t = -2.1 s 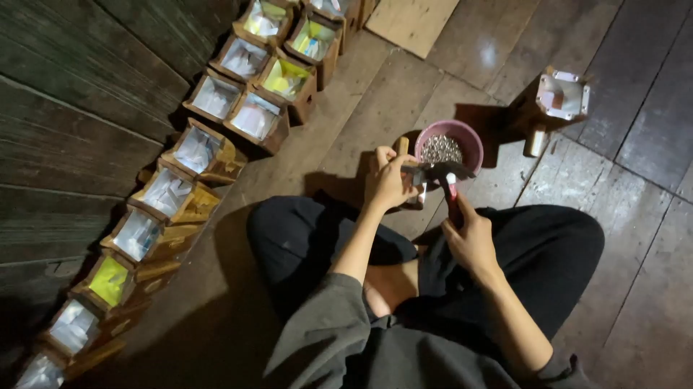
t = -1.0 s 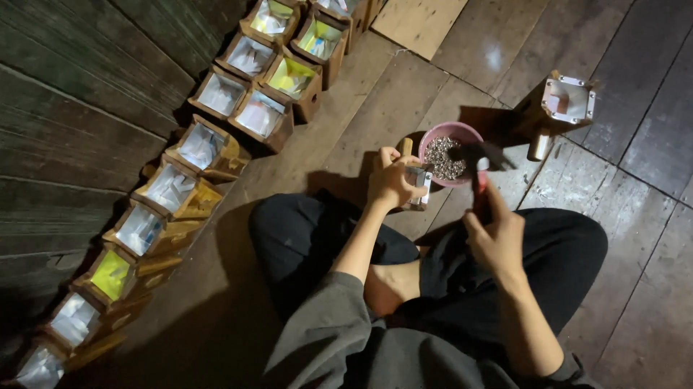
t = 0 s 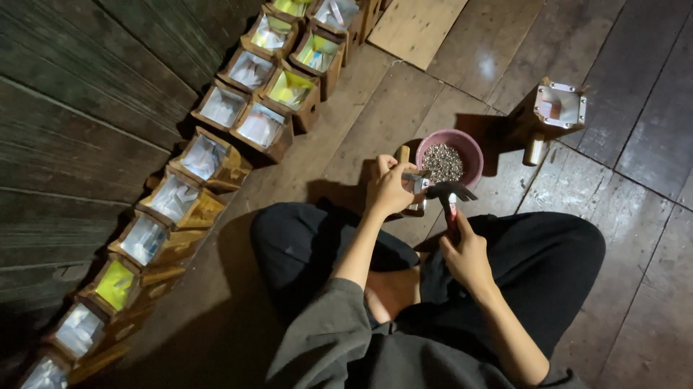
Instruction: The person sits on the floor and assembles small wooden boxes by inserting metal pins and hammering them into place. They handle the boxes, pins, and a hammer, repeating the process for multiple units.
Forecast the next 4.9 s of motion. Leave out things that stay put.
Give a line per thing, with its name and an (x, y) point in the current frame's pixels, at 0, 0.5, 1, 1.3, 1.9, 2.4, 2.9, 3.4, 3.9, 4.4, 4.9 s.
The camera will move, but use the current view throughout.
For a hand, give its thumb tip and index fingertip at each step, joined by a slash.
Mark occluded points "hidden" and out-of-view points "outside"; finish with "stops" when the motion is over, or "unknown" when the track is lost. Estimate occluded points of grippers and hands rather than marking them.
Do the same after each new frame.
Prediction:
claw hammer with red and black handle: (452, 209) (439, 239) (412, 254) stops
left hand: (420, 190)/(413, 174) (419, 199)/(415, 174) (427, 198)/(413, 171) (419, 189)/(407, 162) (387, 186)/(379, 162) (420, 179)/(431, 177) (436, 182)/(458, 180) (388, 187)/(366, 174) (382, 187)/(377, 168) (387, 187)/(381, 171) (382, 184)/(371, 165)
right hand: (443, 238)/(450, 210) (434, 248)/(432, 250) (408, 256)/(413, 261) (410, 255)/(415, 258) (409, 256)/(414, 259) (409, 254)/(413, 256) (408, 252)/(413, 258) (407, 255)/(414, 259) (409, 253)/(414, 257) (408, 254)/(414, 257) (421, 251)/(414, 248)

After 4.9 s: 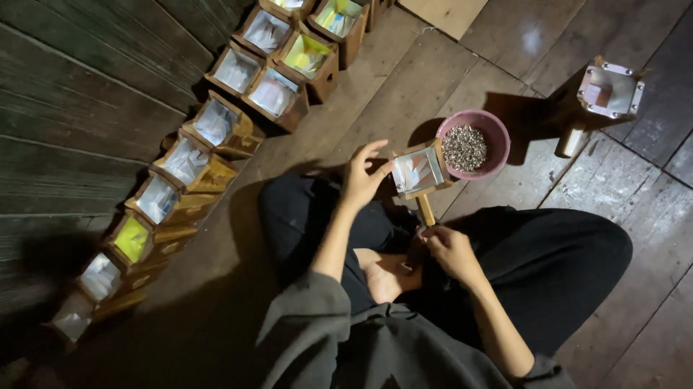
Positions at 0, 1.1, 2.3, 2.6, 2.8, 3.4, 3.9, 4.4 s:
claw hammer with red and black handle: (419, 238) (419, 235) (495, 212) (482, 183) (454, 172) (410, 184) (440, 174) (427, 191)
left hand: (395, 164)/(385, 143) (392, 157)/(394, 157) (393, 164)/(397, 163) (387, 165)/(400, 164) stops
right hand: (429, 237)/(423, 234) (416, 247)/(426, 246) (492, 232)/(496, 222) (480, 226)/(478, 199) (439, 221)/(451, 169) (410, 210)/(415, 184) (427, 213)/(435, 183) (422, 222)/(428, 201)

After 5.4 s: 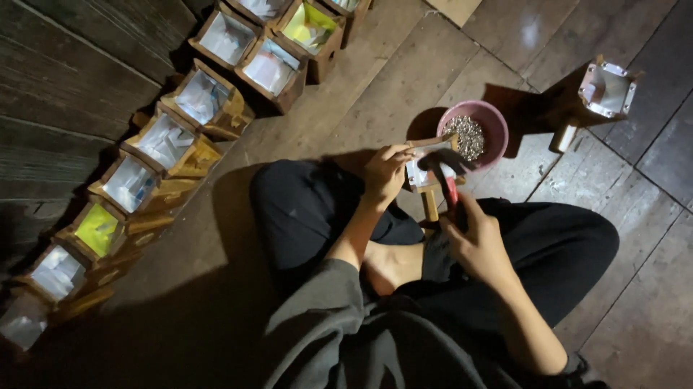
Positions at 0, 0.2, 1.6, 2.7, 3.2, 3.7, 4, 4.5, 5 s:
claw hammer with red and black handle: (450, 188) (446, 210) (407, 234) stops
small metal pin: hidden hidden hidden hidden (491, 127) (427, 150) (407, 153) stops
left hand: (410, 152)/(418, 153) (408, 152)/(419, 151) (417, 150)/(420, 155) (407, 165)/(390, 152) stops
right hand: (443, 220)/(446, 195) (445, 245)/(438, 215) (498, 203)/(486, 194) (485, 128)/(491, 125) (487, 126)/(487, 125) (428, 147)/(432, 146) (408, 153)/(408, 155) (409, 154)/(412, 156) (424, 195)/(423, 189)

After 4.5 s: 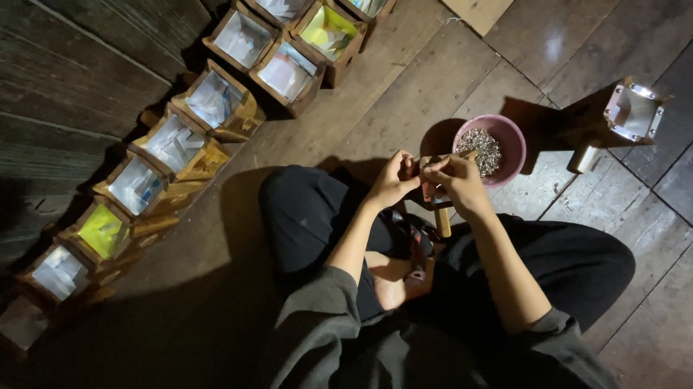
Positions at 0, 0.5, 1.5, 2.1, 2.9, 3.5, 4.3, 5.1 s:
claw hammer with red and black handle: (417, 249) (417, 249) (424, 252) (485, 235) (444, 198) (497, 199) (456, 194) (444, 199)
left hand: (418, 179)/(410, 165) (424, 178)/(409, 167) (426, 176)/(410, 165) (426, 177)/(411, 165) (426, 179)/(414, 171) (441, 221)/(411, 171) (441, 217)/(415, 174) (440, 217)/(423, 157)
right hand: (426, 171)/(429, 172) (439, 214)/(438, 207) (421, 263)/(415, 255) (471, 279)/(477, 244) (432, 224)/(444, 203) (467, 230)/(488, 199) (444, 227)/(454, 203) (432, 227)/(439, 209)

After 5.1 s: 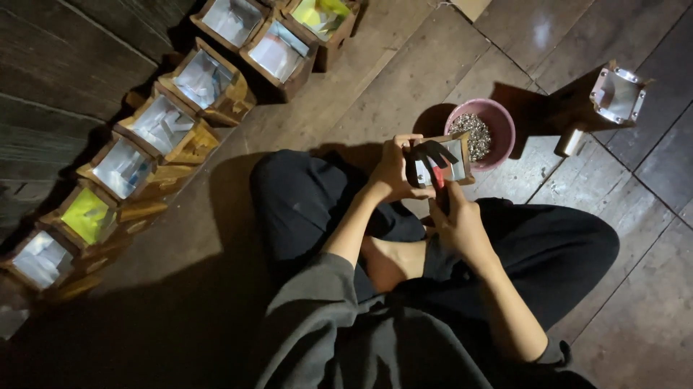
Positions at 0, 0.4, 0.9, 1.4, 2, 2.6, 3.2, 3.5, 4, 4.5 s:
claw hammer with red and black handle: (437, 177) (465, 161) (439, 180) (458, 166) (439, 176) (488, 175) (461, 188) (538, 202) (480, 215) (462, 221)
left hand: (434, 197)/(417, 138) (436, 197)/(409, 153) (432, 203)/(415, 143) (435, 199)/(411, 152) (434, 200)/(418, 138) (438, 198)/(411, 153) (436, 198)/(413, 146) (431, 192)/(408, 154) (430, 175)/(412, 141) (432, 163)/(424, 140)
right hand: (426, 206)/(433, 188) (450, 198)/(460, 174) (429, 207)/(439, 196) (444, 201)/(455, 187) (428, 204)/(437, 192) (467, 204)/(478, 184) (446, 217)/(453, 202) (512, 226)/(519, 212) (468, 224)/(468, 227) (455, 220)/(458, 232)

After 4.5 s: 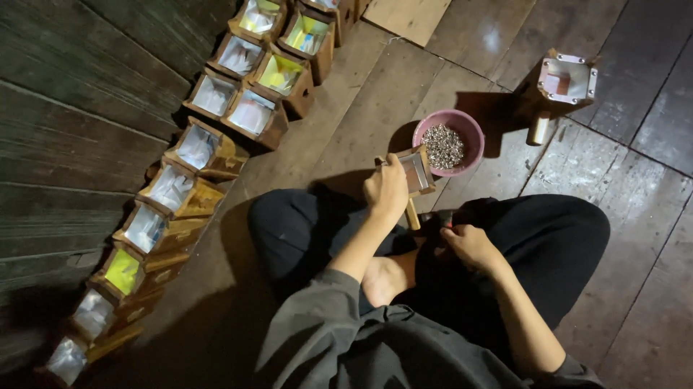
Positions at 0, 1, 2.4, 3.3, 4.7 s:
small wooden box with peg handle: (408, 174) (407, 177) (404, 178) (405, 180) (392, 172)
left hand: (402, 179)/(390, 161) (414, 194)/(408, 181) (400, 201)/(395, 198) (399, 201)/(391, 202) (403, 197)/(399, 194)
right hand: (443, 229)/(452, 240) (436, 191)/(430, 174) (426, 199)/(426, 194) (423, 201)/(425, 187) (410, 175)/(408, 164)

